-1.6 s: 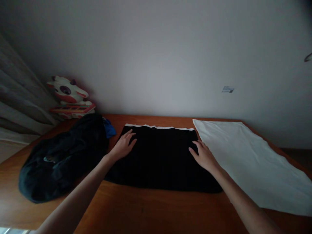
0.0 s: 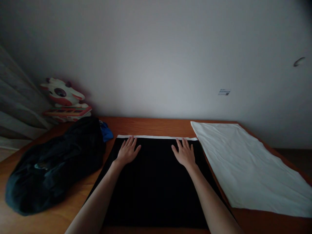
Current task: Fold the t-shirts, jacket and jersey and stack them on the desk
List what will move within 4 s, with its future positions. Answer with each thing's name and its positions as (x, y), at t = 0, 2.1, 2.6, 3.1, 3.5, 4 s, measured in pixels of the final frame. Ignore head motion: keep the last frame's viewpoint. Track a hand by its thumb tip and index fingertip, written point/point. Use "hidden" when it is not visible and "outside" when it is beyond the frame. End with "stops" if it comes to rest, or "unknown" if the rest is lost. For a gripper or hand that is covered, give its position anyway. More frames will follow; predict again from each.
black t-shirt with white hem: (157, 174) (179, 183) (280, 165) (258, 170) stops
left hand: (139, 146)/(136, 138) (148, 129)/(147, 127) (253, 110)/(253, 103) (165, 159)/(167, 156) (130, 158)/(132, 154) (125, 154)/(125, 152)
right hand: (174, 146)/(178, 139) (222, 175)/(218, 173) outside (216, 171)/(214, 166) (172, 159)/(170, 149) (175, 158)/(176, 151)

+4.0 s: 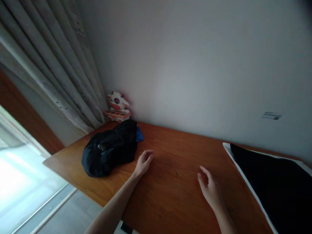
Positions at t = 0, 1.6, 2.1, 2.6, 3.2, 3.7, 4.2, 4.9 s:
black t-shirt with patterned band and pocket: (103, 152) (180, 142) (195, 167) (178, 166) (184, 167) (189, 166) (178, 184) (180, 184)
left hand: (153, 155)/(153, 153) (182, 121)/(183, 121) (173, 159)/(170, 151) (140, 142)/(143, 144) (136, 145)/(134, 146) (164, 159)/(164, 151) (164, 153)/(167, 155) (156, 145)/(154, 147)
right hand: (199, 173)/(200, 167) (200, 173)/(208, 164) unknown

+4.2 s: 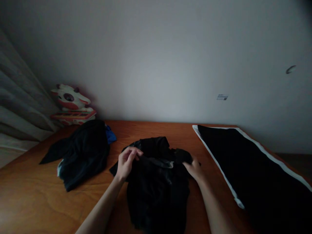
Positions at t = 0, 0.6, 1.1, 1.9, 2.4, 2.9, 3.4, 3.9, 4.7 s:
black t-shirt with patterned band and pocket: (157, 179) (158, 178) (158, 178) (157, 180) (158, 183) (158, 186) (157, 183) (157, 184) (159, 185)
left hand: (138, 151)/(143, 152) (130, 143)/(128, 147) (139, 151)/(134, 140) (136, 157)/(137, 159) (144, 168)/(142, 165) (145, 162)/(149, 155) (133, 151)/(135, 152) (138, 157)/(142, 147) (131, 154)/(131, 153)
right hand: (181, 160)/(179, 155) (210, 152)/(216, 153) (187, 153)/(195, 152) (186, 152)/(189, 149) (201, 154)/(201, 148) (178, 158)/(183, 150) (187, 156)/(183, 155) (182, 155)/(185, 150) (191, 152)/(191, 151)

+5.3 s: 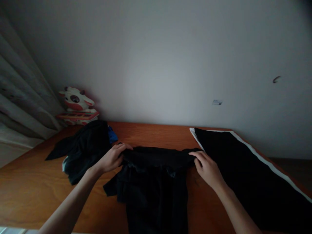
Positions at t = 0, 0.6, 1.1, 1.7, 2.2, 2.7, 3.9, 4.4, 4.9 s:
black t-shirt with patterned band and pocket: (156, 185) (155, 181) (154, 178) (157, 173) (159, 163) (159, 165) (155, 180) stops
left hand: (121, 156)/(132, 152) (127, 142)/(128, 142) (134, 135)/(134, 136) (146, 165)/(142, 152) (144, 151)/(140, 144) (125, 180)/(127, 175) (83, 219)/(93, 214) (92, 193)/(100, 189) (114, 175)/(115, 173)
right hand: (196, 159)/(188, 154) (185, 148)/(185, 152) (177, 146)/(176, 145) (170, 166)/(178, 156) (184, 147)/(183, 142) (189, 190)/(185, 179) (236, 228)/(231, 224) (219, 194)/(217, 199) (198, 178)/(195, 170)

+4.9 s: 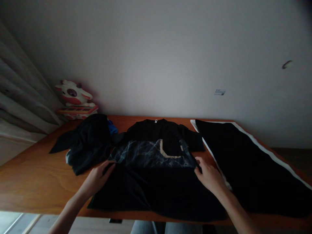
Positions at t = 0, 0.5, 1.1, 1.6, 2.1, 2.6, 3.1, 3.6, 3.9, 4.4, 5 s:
black t-shirt with patterned band and pocket: (154, 169) (153, 170) (154, 162) (154, 172) (151, 173) (151, 173) (151, 172) (157, 175) (153, 175) (151, 173) (148, 168)
dark jacket: (89, 142) (89, 142) (89, 142) (89, 142) (83, 140) stops
left hand: (116, 166)/(117, 164) (109, 180)/(111, 166) (115, 170)/(114, 158) (115, 165)/(115, 156) (110, 149)/(109, 142) (119, 143)/(113, 138) (113, 136)/(110, 137) (141, 149)/(138, 140) (140, 148)/(137, 139) (168, 139)/(168, 135) (195, 143)/(188, 132)
right hand: (198, 167)/(195, 160) (205, 201)/(202, 188) (193, 175)/(192, 164) (199, 175)/(197, 169) (184, 165)/(184, 156) (184, 164)/(184, 156) (188, 158)/(187, 155) (194, 141)/(198, 142) (206, 137)/(207, 136) (217, 143)/(213, 140) (213, 143)/(216, 138)

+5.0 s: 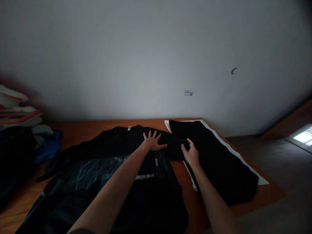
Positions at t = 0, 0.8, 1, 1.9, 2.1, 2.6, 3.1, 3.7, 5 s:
left hand: (167, 146)/(161, 135) (170, 151)/(166, 143) (152, 140)/(156, 139) (141, 140)/(143, 139) (140, 143)/(139, 142) (134, 149)/(137, 147) (133, 148)/(136, 145) (140, 151)/(142, 146) (115, 140)/(115, 134)
right hand: (183, 144)/(186, 139) (184, 149)/(184, 142) (182, 142)/(181, 133) (166, 160)/(163, 151) (168, 160)/(161, 153) (157, 140)/(155, 135) (150, 140)/(151, 135) (142, 156)/(148, 144) (142, 145)/(151, 137)

